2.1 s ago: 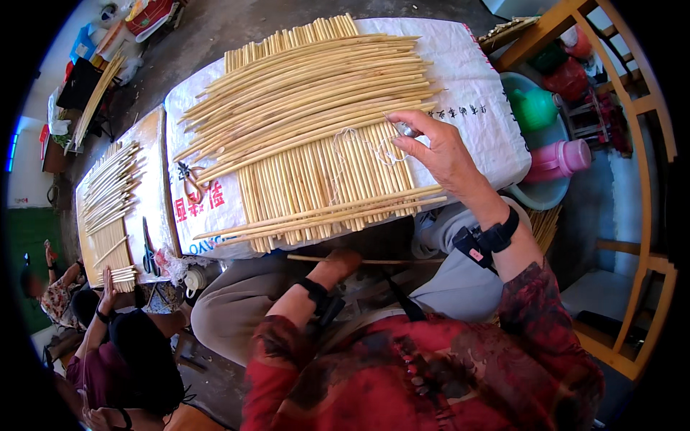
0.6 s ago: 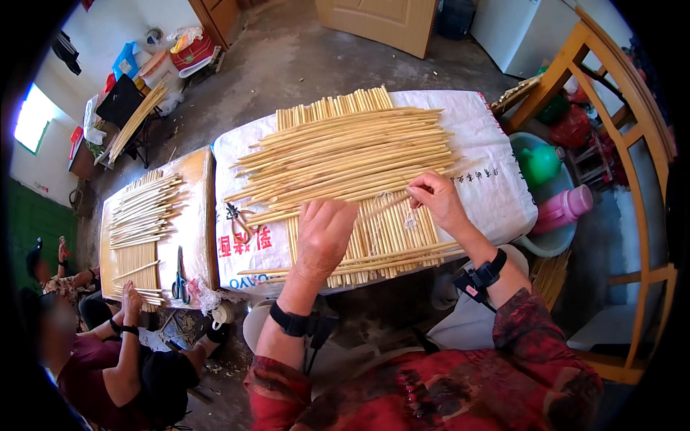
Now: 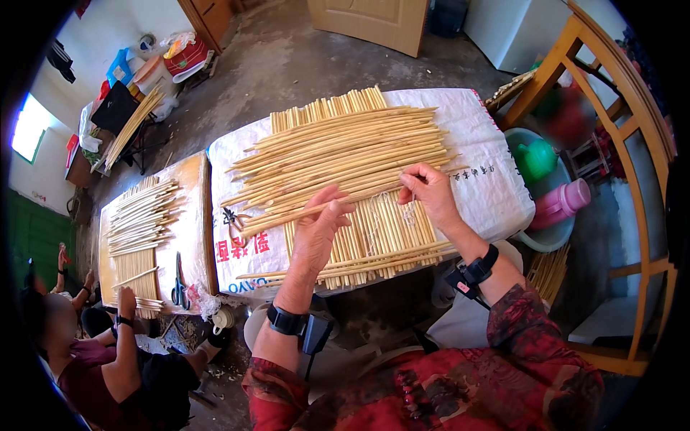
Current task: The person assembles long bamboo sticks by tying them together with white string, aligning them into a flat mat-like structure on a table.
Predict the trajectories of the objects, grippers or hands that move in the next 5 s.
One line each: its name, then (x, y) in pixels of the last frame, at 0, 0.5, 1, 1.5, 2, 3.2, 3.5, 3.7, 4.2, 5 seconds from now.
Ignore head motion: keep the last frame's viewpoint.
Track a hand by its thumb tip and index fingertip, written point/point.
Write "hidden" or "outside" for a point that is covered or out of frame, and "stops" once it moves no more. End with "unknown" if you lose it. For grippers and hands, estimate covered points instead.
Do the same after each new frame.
single bamboo stick: (356, 198) (363, 195) (374, 192) (359, 199) (362, 220) (371, 227) (366, 223) (363, 219) (377, 219) (362, 218)
white string: (388, 215) (393, 217) (395, 220) (381, 230) (378, 207) (377, 209) (379, 215) (382, 216) (383, 230) (384, 220)
metal needle: hidden hidden (396, 175) (390, 201) hidden hidden hidden hidden hidden (390, 200)
left hand: (333, 202)/(340, 193) (317, 193)/(327, 193) (337, 201)/(341, 197) (341, 203)/(345, 200) (354, 216)/(359, 216) (363, 232)/(361, 243) (362, 226)/(363, 231) (362, 224)/(361, 227) (372, 227)/(368, 223) (359, 221)/(361, 228)
right hand: (404, 176)/(402, 178) (404, 186)/(401, 183) (397, 185)/(393, 186) (394, 207)/(392, 205) (389, 217)/(390, 211) (387, 229)/(381, 223) (398, 210)/(400, 203) (393, 214)/(394, 212) (388, 205)/(384, 205) (398, 203)/(396, 200)

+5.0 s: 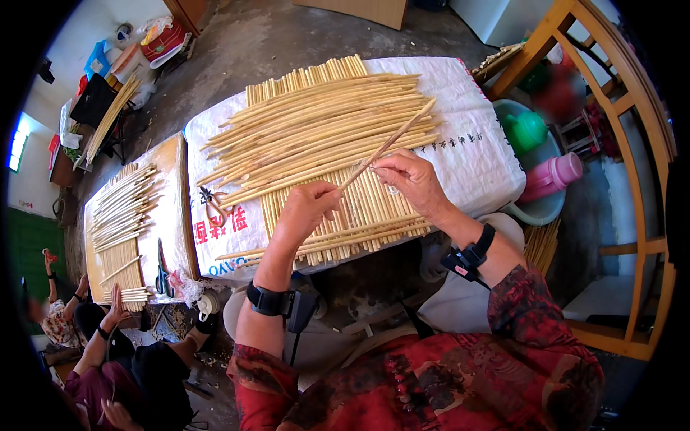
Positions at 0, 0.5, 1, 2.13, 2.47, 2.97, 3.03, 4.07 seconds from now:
single bamboo stick: (343, 187) (341, 181) (335, 178) (350, 219) (351, 221) (349, 221) stops
white string: (367, 189) (369, 178) (367, 196) (372, 180) (382, 181) (375, 179) stops
metal needle: (372, 167) (353, 188) (373, 192) (351, 264) (346, 267) (347, 269) (346, 270) (349, 265)
left hand: (339, 191)/(343, 198) (337, 184)/(344, 190) (332, 185)/(331, 187) (341, 225)/(341, 222) stops
right hand: (381, 170)/(378, 167) (363, 196)/(354, 186) (379, 192)/(375, 195) (365, 261)/(365, 256) (359, 265)/(361, 260) (359, 266)/(360, 261) (359, 266)/(358, 262) (365, 262)/(359, 257)

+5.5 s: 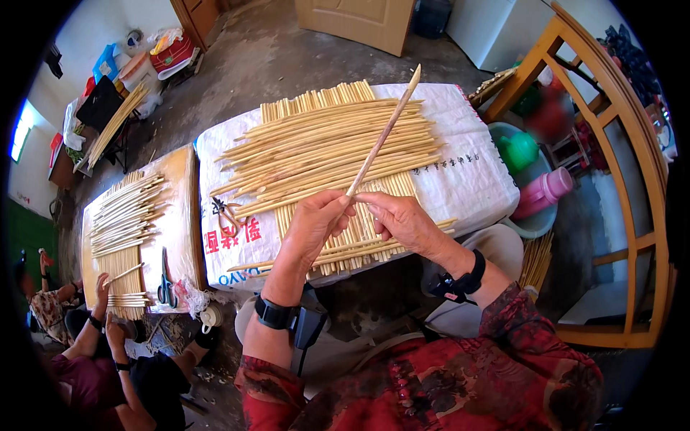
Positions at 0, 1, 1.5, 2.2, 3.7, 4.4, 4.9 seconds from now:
single bamboo stick: (350, 194) (357, 203) (358, 207) (364, 206) (369, 207) (365, 206) (354, 202)
white string: (372, 210) (374, 219) (372, 221) (377, 221) (375, 225) (368, 224) (365, 220)
metal needle: (355, 198) (364, 207) (369, 209) (378, 211) hidden hidden hidden
left hand: (344, 196)/(352, 201) (355, 204)/(359, 210) (358, 213)/(358, 228) (362, 214)/(356, 217) (364, 216)/(359, 217) (361, 213)/(355, 215) (359, 207)/(353, 206)
right hand: (372, 208)/(356, 197) (371, 210)/(366, 213) (378, 214)/(371, 213) (391, 219)/(384, 215) (375, 208)/(370, 220) (371, 190)/(365, 206) (367, 200)/(371, 195)

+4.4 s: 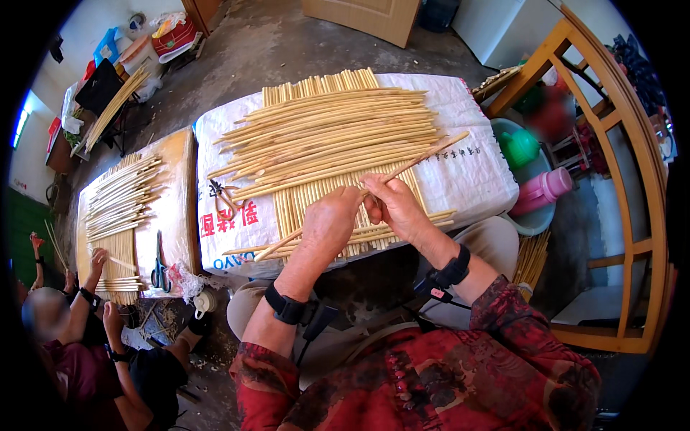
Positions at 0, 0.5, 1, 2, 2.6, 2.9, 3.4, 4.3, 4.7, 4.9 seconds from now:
single bamboo stick: (364, 192) (354, 187) (356, 193) (350, 171) (342, 158) (343, 162) (337, 198) (349, 199) (350, 206) (348, 208)
row of strung bamboo sticks: (347, 237) (347, 237) (347, 237) (347, 237) (347, 237) (347, 237) (347, 237) (347, 237) (354, 215) (351, 214)
white string: (367, 210) (364, 206) (373, 143) (374, 145) (363, 206) (370, 196) (437, 121) (364, 207) (380, 151) (363, 183)
left hand: (360, 199)/(354, 201) (358, 192)/(353, 192) (355, 202)/(354, 201) (351, 176)/(345, 173) (342, 161)/(337, 160) (342, 167)/(337, 169) (341, 199)/(339, 201) (354, 202)/(349, 201) (350, 209)/(344, 210) (345, 212)/(341, 213)
right hand: (371, 175)/(364, 192) (366, 186)/(371, 181) (390, 89)/(381, 98) (379, 185)/(379, 176) (371, 193)/(372, 195) (392, 181)/(389, 179) (503, 13)/(488, 2) (367, 196)/(367, 191) (390, 133)/(391, 128) (369, 171)/(364, 159)

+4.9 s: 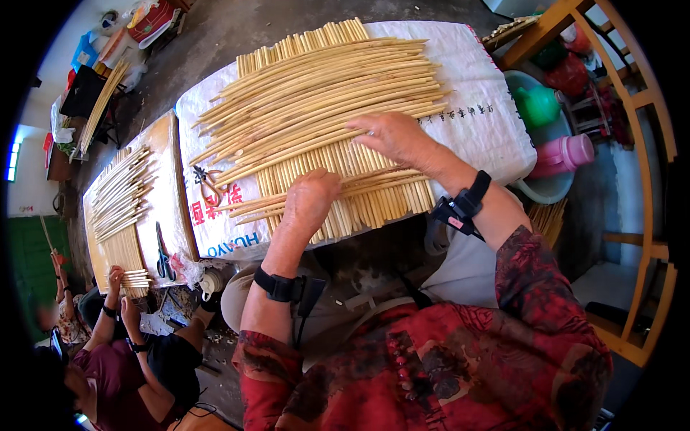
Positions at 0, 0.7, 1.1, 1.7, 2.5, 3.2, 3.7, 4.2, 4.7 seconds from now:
single bamboo stick: (341, 181) (337, 176) (339, 180) (342, 183) (337, 197) (343, 201) stops
row of strung bamboo sticks: (343, 189) (344, 190) (344, 190) (344, 190) (336, 206) (341, 209) stops
white string: (354, 154) (346, 164) (346, 162) (347, 157) (340, 156) (344, 162) stops
left hand: (337, 186)/(332, 187) (337, 182)/(337, 175) (338, 185)/(339, 177) (334, 188)/(338, 176) (363, 218)/(346, 183) (360, 229)/(348, 193) (345, 219)/(342, 193) (340, 216)/(341, 199) (341, 220)/(343, 207)
right hand: (360, 140)/(355, 126) (352, 169)/(341, 164) (353, 166)/(355, 163) (352, 162)/(356, 156) (350, 173)/(352, 167) (350, 181)/(353, 174) stops

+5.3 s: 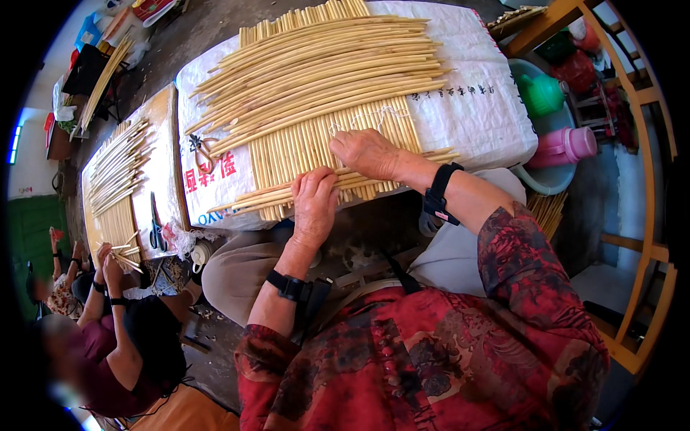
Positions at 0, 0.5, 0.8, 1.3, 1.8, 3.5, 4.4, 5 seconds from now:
white string: (334, 130) (334, 132) (337, 132) (339, 134) hidden (344, 136) (343, 142) (343, 142)
left hand: (335, 190)/(335, 176) (334, 188)/(335, 170) (334, 187)/(335, 168) (333, 190)/(334, 170) (349, 198)/(340, 165) (352, 199)/(339, 166) (336, 201)/(337, 191) (336, 206)/(344, 187)
right hand: (341, 153)/(344, 150) (344, 151)/(348, 148) (347, 151)/(350, 145) (343, 155)/(345, 150) (347, 153)/(350, 150) (347, 143)/(347, 139) (367, 179)/(367, 170) (364, 172)/(370, 162)

